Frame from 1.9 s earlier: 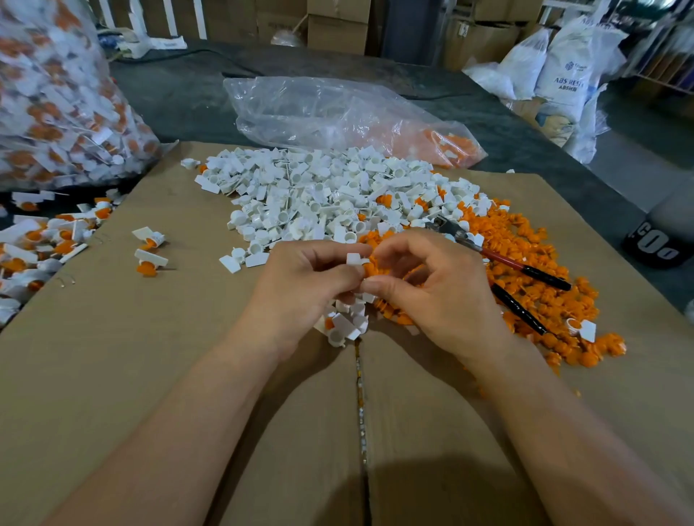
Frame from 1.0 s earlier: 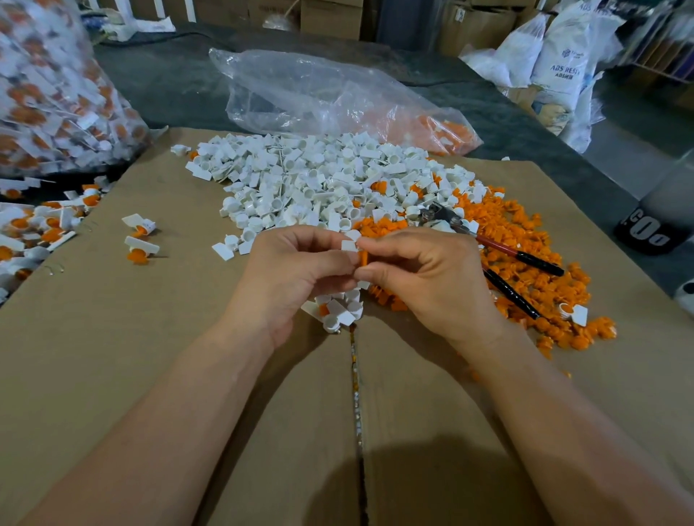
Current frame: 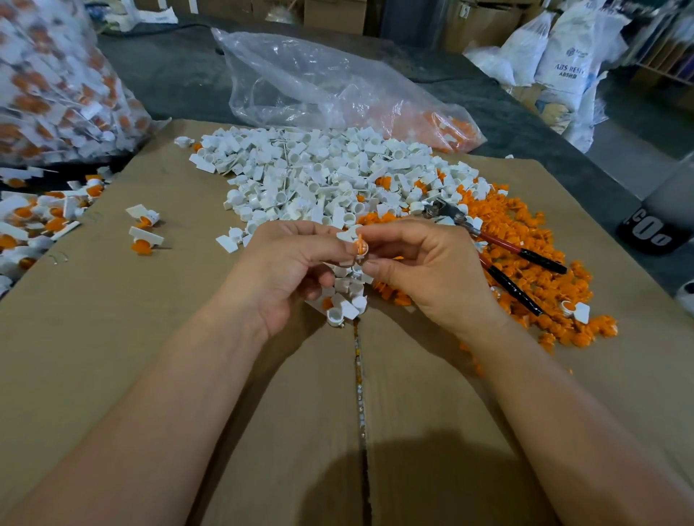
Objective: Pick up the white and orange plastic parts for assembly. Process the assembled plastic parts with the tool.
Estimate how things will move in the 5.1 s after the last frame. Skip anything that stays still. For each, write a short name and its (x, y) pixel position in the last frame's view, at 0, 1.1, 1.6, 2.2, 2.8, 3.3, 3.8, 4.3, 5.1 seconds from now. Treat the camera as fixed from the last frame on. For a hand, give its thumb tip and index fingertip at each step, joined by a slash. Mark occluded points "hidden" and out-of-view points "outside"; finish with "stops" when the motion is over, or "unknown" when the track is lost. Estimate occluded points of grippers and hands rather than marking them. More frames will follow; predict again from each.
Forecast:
pliers with red and black handles: (484, 246) (484, 246) (484, 246) (484, 246) (484, 246) (484, 246) (474, 240) (468, 216) (386, 222)
white plastic part: (354, 245) (352, 242) (354, 244) (355, 239) (358, 239) (355, 238) (348, 226) (337, 220) (309, 192)
orange plastic cap: (361, 247) (368, 250) (368, 253) (369, 247) (371, 249) (369, 247) (359, 235) (351, 226) (325, 192)
left hand: (358, 256)/(349, 253) (365, 262)/(357, 253) (364, 262)/(358, 259) (367, 252)/(359, 248) (376, 260)/(369, 256) (373, 258)/(368, 257) (361, 247)/(351, 241) (353, 237)/(341, 231) (326, 197)/(317, 202)
right hand: (360, 268)/(357, 222) (362, 254)/(360, 224) (361, 258)/(358, 228) (364, 255)/(371, 202) (360, 256)/(361, 213) (357, 258)/(359, 209) (455, 248)/(484, 222) (471, 251)/(492, 196) (412, 262)/(394, 202)

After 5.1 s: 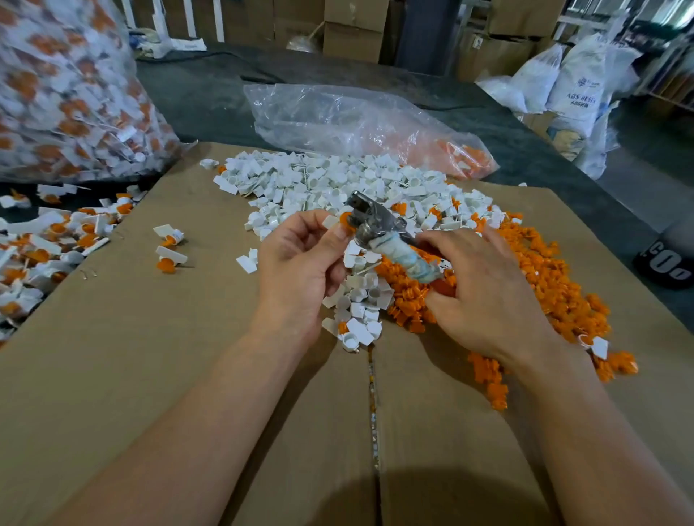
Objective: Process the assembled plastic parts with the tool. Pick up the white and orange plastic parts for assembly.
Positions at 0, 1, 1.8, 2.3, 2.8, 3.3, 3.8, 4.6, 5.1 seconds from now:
pliers with red and black handles: (403, 251) (387, 262) (465, 238) (481, 256) (479, 262) (506, 275) stops
white plastic part: (332, 222) (322, 233) (199, 219) (204, 239) stops
orange plastic cap: (346, 221) (335, 231) (185, 220) (186, 239) hidden hidden hidden hidden hidden
white plastic part: hidden hidden hidden hidden (309, 249) (335, 237) (358, 252) (371, 259) (378, 267)
left hand: (346, 224)/(338, 230) (336, 237)/(330, 242) (204, 218)/(217, 222) (302, 258)/(312, 235) (311, 239)/(322, 246) (338, 236)/(341, 227) (366, 263)/(365, 240) (373, 260)/(375, 268) (383, 281)/(391, 262)
right hand: (428, 291)/(411, 230) (407, 287)/(394, 271) (444, 265)/(478, 223) (465, 281)/(505, 241) (456, 285)/(495, 249) (425, 283)/(421, 267) (421, 300)/(408, 282) (417, 262)/(396, 239) (394, 274)/(383, 263)

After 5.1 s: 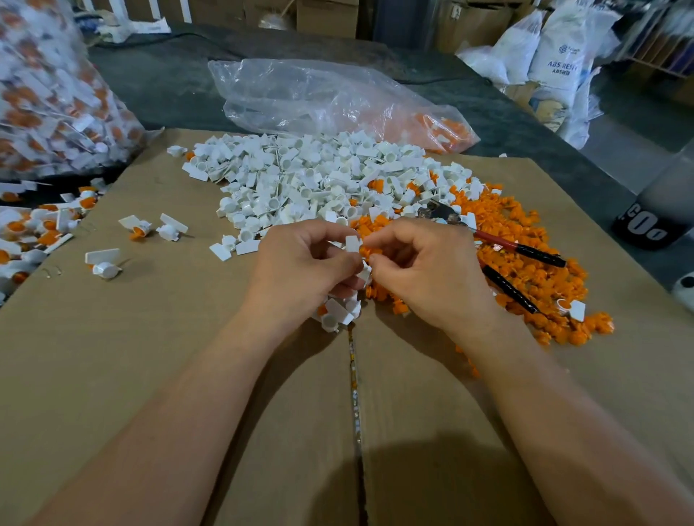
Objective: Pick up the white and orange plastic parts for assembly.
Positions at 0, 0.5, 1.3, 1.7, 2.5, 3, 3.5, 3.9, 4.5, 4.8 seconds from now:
left hand: (359, 258)/(365, 239) (353, 253)/(359, 232) (358, 258)/(367, 241) (361, 259)/(370, 244) (358, 254)/(350, 249) (359, 261)/(352, 259) (360, 258)/(354, 253) (362, 263)/(356, 259) stops
right hand: (369, 251)/(358, 240) (358, 256)/(351, 230) (363, 258)/(360, 212) (362, 258)/(358, 221) (353, 268)/(349, 210) (352, 268)/(347, 243) (363, 248)/(353, 238) (365, 255)/(354, 248) (352, 269)/(343, 222) (352, 273)/(345, 225)

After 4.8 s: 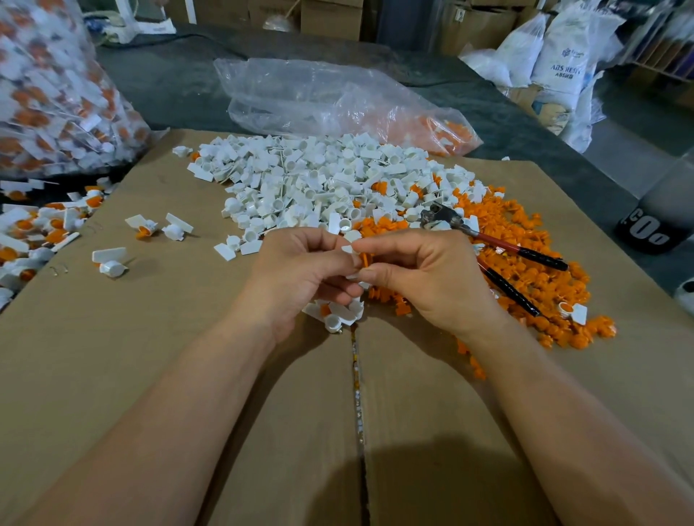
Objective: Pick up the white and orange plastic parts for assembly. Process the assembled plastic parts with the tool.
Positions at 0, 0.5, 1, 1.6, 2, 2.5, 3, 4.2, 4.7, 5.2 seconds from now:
pliers with red and black handles: (484, 246) (484, 246) (484, 246) (484, 246) (484, 246) (484, 246) (484, 246) (461, 195) (384, 231) (381, 237)
white plastic part: (349, 251) (346, 245) (350, 249) (353, 245) (351, 246) (352, 247) (352, 244) (323, 223) (305, 207) (306, 208)
orange plastic cap: (364, 259) (362, 253) (366, 257) (368, 255) (368, 256) (368, 257) (366, 253) (337, 223) (319, 205) (319, 206)
left hand: (361, 264)/(359, 261) (358, 259)/(353, 256) (361, 264)/(360, 261) (366, 260)/(359, 255) (364, 260)/(357, 257) (365, 262)/(359, 259) (362, 258)/(355, 255) (339, 231)/(331, 225) (321, 210)/(314, 208) (320, 213)/(319, 210)
right hand: (356, 274)/(350, 227) (360, 274)/(350, 222) (360, 273)/(352, 242) (358, 274)/(358, 236) (359, 275)/(355, 242) (362, 273)/(357, 229) (364, 264)/(365, 213) (456, 221)/(464, 177) (387, 254)/(391, 206) (381, 260)/(386, 238)

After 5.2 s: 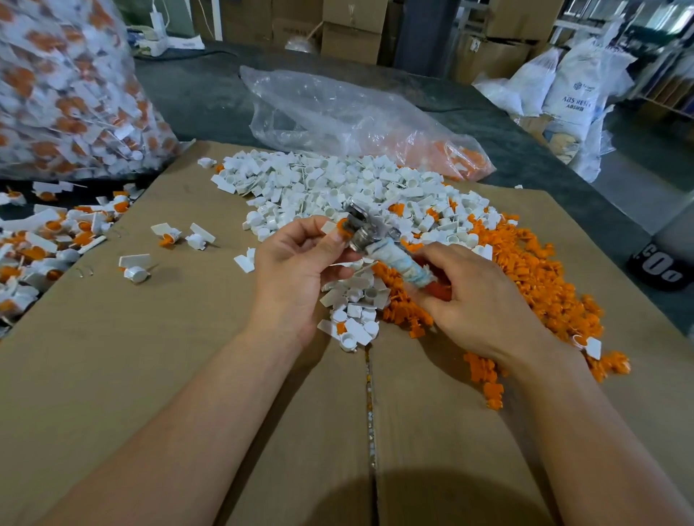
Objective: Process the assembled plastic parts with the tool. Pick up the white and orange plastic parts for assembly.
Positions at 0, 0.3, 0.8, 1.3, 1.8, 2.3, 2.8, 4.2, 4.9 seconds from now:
pliers with red and black handles: (399, 259) (394, 263) (388, 266) (387, 268) (385, 266) (469, 242) (466, 258) (524, 286) (524, 286)
white plastic part: (330, 228) (326, 234) (322, 238) (321, 238) (321, 236) (363, 258) (363, 266) (383, 278) (384, 285)
orange plastic cap: (343, 227) (339, 234) (334, 238) (334, 238) (333, 236) (371, 253) (372, 261) (392, 273) (392, 279)
left hand: (343, 233)/(343, 230) (339, 235)/(339, 236) (335, 241)/(333, 240) (333, 242)/(333, 241) (333, 242)/(331, 239) (355, 248)/(362, 247) (356, 254)/(363, 254) (381, 257)/(386, 253) (378, 265)/(380, 267)
right hand: (399, 282)/(404, 260) (392, 286)/(404, 279) (389, 288)/(400, 284) (390, 291)/(400, 287) (387, 290)/(404, 290) (453, 262)/(481, 247) (449, 281)/(483, 256) (381, 283)/(379, 245) (380, 281)/(376, 251)

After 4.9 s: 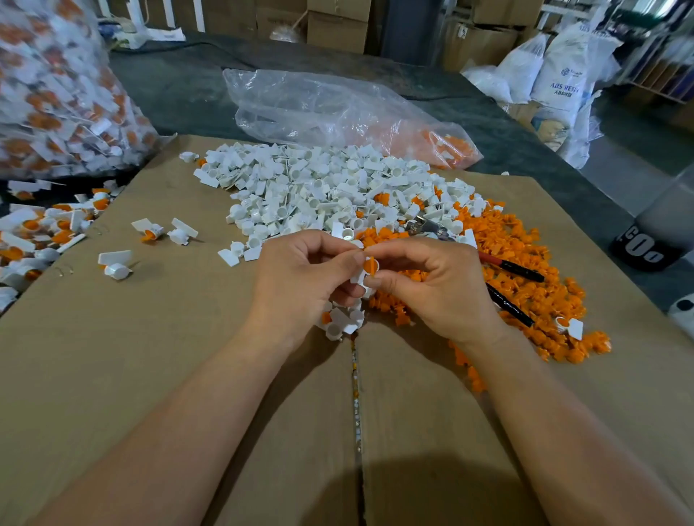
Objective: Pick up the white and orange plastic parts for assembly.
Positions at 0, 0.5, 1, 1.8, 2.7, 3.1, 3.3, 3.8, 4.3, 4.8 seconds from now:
white plastic part: (362, 272) (219, 218) (110, 261) stops
orange plastic cap: (371, 266) (207, 215) (113, 271) stops
white plastic part: hidden hidden hidden (305, 249) (336, 256) (348, 257) (351, 264) (354, 262) (361, 263) (356, 257)
left hand: (361, 254)/(362, 256) (211, 225)/(220, 224) (169, 229)/(188, 221) (295, 248)/(306, 230) (336, 259)/(342, 254) (340, 258)/(348, 255) (340, 264)/(349, 259) (370, 275)/(367, 249) (377, 286)/(380, 235) (366, 278)/(369, 224)
right hand: (363, 270)/(358, 240) (390, 242)/(387, 226) (391, 247)/(386, 235) (396, 259)/(393, 244) (386, 263)/(382, 257) (374, 278)/(380, 260) (377, 264)/(384, 245) (371, 251)/(361, 242) (371, 261)/(364, 248) (363, 264)/(360, 231)

